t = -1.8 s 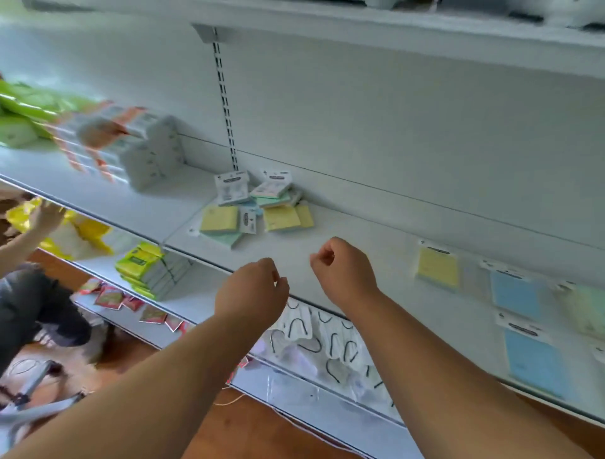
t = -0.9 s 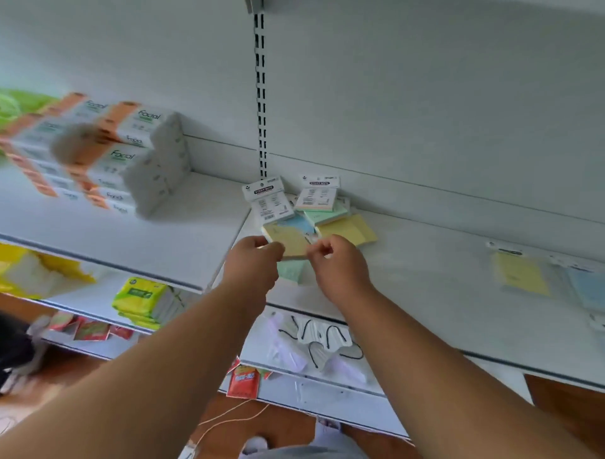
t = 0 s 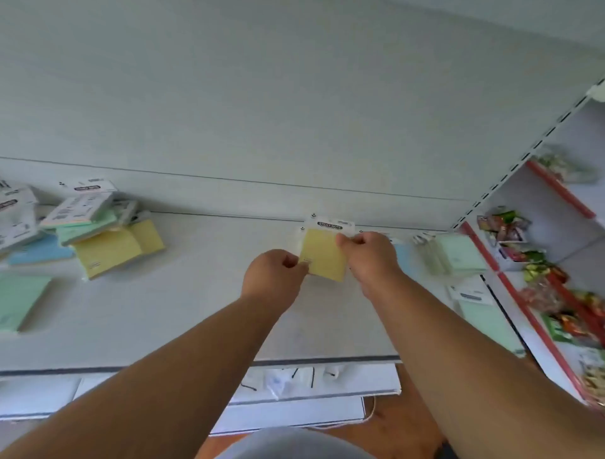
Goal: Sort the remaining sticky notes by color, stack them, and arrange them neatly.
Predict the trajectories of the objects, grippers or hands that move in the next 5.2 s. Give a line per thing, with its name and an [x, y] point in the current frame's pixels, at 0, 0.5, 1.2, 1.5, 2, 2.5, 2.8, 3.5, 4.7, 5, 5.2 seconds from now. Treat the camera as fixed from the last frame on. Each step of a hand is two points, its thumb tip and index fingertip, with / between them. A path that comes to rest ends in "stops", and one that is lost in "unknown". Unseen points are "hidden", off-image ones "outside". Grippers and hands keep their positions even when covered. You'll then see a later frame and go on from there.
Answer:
yellow sticky note pack: [323, 252] [321, 250] [299, 251] [299, 251] hidden hidden hidden hidden hidden hidden hidden
yellow sticky note pack: [107, 251] [107, 251] [122, 245] [139, 252] [294, 263] [326, 252] stops
green sticky note pack: [78, 206] [78, 206] [78, 206] [78, 206] [78, 206] [78, 206] [78, 206] [79, 202] [369, 304] [478, 313] [483, 318]
left hand: [303, 263]/[297, 277] [306, 254]/[294, 260] [93, 271]/[81, 258] [120, 272]/[122, 276] [274, 274]/[270, 271] [311, 250]/[293, 240] [272, 266]/[262, 260] [45, 221]/[49, 214] [347, 319]/[345, 323] [473, 316]/[462, 296] [480, 323]/[471, 308]
right hand: [336, 234]/[344, 249] [326, 224]/[336, 226] [134, 248]/[150, 248] [161, 262]/[175, 255] [302, 239]/[310, 248] [344, 236]/[356, 222] [292, 235]/[297, 231] [86, 211]/[59, 204] [384, 288]/[390, 294] [504, 301]/[505, 314] [512, 305]/[514, 313]

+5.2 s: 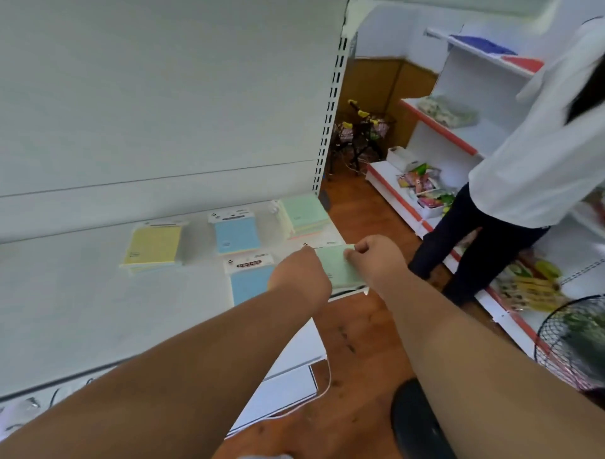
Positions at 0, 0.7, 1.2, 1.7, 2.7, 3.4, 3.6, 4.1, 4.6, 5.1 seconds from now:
yellow sticky note pack: outside outside outside outside [162, 310] [153, 311] stops
green sticky note pack: outside outside outside outside outside outside outside outside [132, 316] [331, 267]
left hand: [314, 272]/[309, 261] [186, 286]/[183, 274] outside outside [127, 327]/[121, 317] outside outside outside [88, 335]/[88, 325] [315, 271]/[304, 268]
right hand: [347, 248]/[353, 255] [221, 248]/[231, 254] outside outside [179, 298]/[186, 293] outside outside outside [156, 286]/[161, 296] [344, 242]/[352, 261]

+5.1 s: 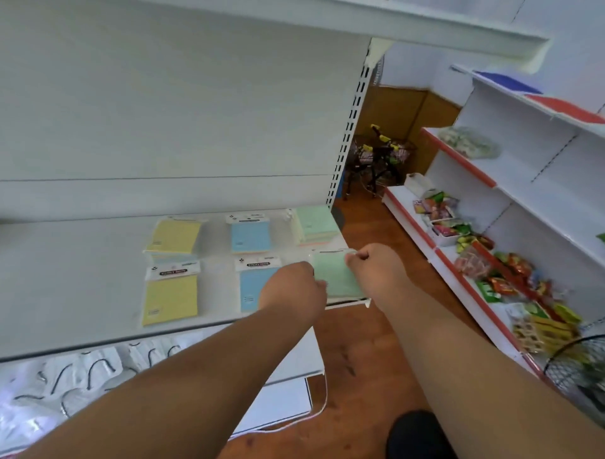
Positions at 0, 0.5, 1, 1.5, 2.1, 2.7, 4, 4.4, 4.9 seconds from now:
green sticky note pack: outside outside outside outside [23, 270] [300, 274] hidden hidden hidden
left hand: [320, 274]/[309, 272] [313, 274]/[303, 269] [47, 292]/[51, 294] outside outside [276, 281]/[269, 271] outside outside outside
right hand: [350, 251]/[356, 270] [322, 246]/[329, 249] [72, 249]/[87, 250] outside [5, 253]/[13, 254] [309, 256]/[321, 265] outside outside outside

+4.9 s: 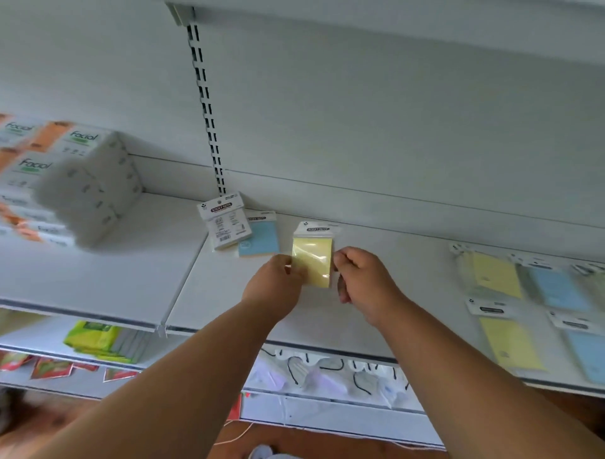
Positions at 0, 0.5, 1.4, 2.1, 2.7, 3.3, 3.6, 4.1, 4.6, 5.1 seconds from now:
yellow sticky note pack: [312, 258] [430, 314] [522, 337] stops
blue sticky note pack: [259, 237] [259, 237] [259, 237] [266, 239] [427, 293] [571, 345] [571, 348] [601, 354] stops
yellow sticky note pack: [225, 221] [225, 221] [225, 221] [225, 221] [225, 221] [225, 221] [225, 221] [225, 221] [232, 224] [259, 241]
left hand: [306, 265]/[300, 266] [418, 322]/[411, 321] [441, 319]/[434, 324] [253, 255]/[256, 249] [413, 304]/[416, 303] outside/[579, 349] outside/[580, 347] [424, 318]/[408, 301] [234, 252]/[223, 225] [243, 256]/[251, 250]
right hand: [339, 255]/[335, 271] [446, 299]/[454, 303] [470, 302]/[484, 310] [275, 238]/[281, 250] [445, 276]/[450, 285] outside outside [433, 281]/[446, 289] [249, 242]/[240, 239] [281, 254]/[262, 251]

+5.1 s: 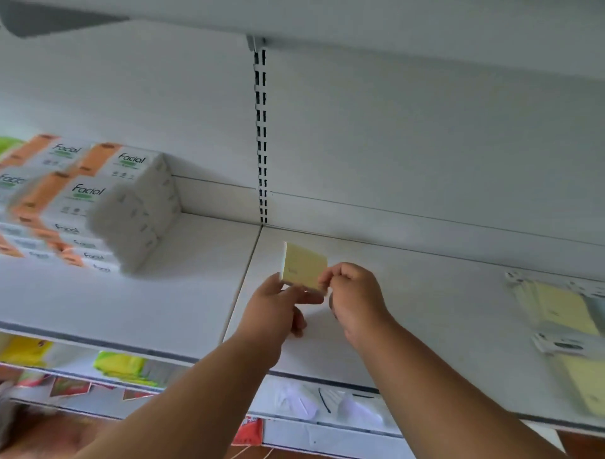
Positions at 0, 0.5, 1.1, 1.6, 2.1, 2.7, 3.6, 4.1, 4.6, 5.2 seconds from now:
yellow sticky note pack: [304, 267] [487, 343] [554, 372] hidden hidden hidden hidden hidden hidden hidden
stack of yellow sticky note packs: hidden hidden [599, 322] [544, 299] [370, 278] [360, 281] [376, 272] [372, 264] stops
left hand: [301, 289]/[308, 281] [485, 357]/[470, 369] [598, 397]/[573, 403] [534, 301]/[504, 302] [347, 295]/[343, 274] [341, 305]/[350, 266] [355, 275]/[353, 277] [348, 256]/[345, 273] [352, 279]/[339, 278] [351, 272]/[338, 280]
right hand: [337, 285]/[320, 283] [526, 337]/[537, 358] outside [548, 304]/[567, 308] [375, 297]/[383, 270] [370, 307]/[375, 265] [391, 279]/[386, 278] [395, 260]/[389, 276] [383, 289]/[394, 293] [389, 283]/[402, 295]

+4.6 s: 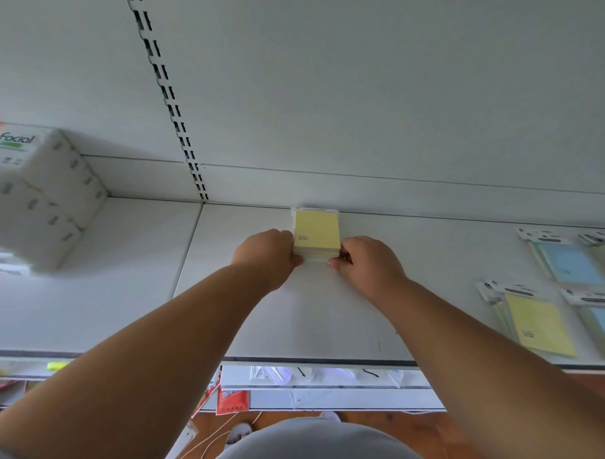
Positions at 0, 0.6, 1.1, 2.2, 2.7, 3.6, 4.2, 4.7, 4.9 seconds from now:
stack of yellow sticky note packs: [537, 325] [537, 325] [537, 325] [537, 325] [537, 325] [355, 301] [318, 308] [319, 324] [318, 324]
left hand: [299, 250]/[284, 251] [296, 243]/[282, 253] [273, 239]/[282, 236] [340, 266]/[344, 263] [482, 309]/[478, 311] [322, 318]/[329, 290] [286, 324]/[289, 307] [294, 317]/[289, 326] [287, 317]/[281, 335]
right hand: [330, 257]/[343, 260] [336, 251]/[350, 261] [354, 226]/[353, 243] [413, 267]/[406, 273] [559, 298]/[556, 291] [367, 312]/[368, 289] [336, 323]/[333, 304] [339, 306]/[353, 339] [340, 303]/[354, 337]

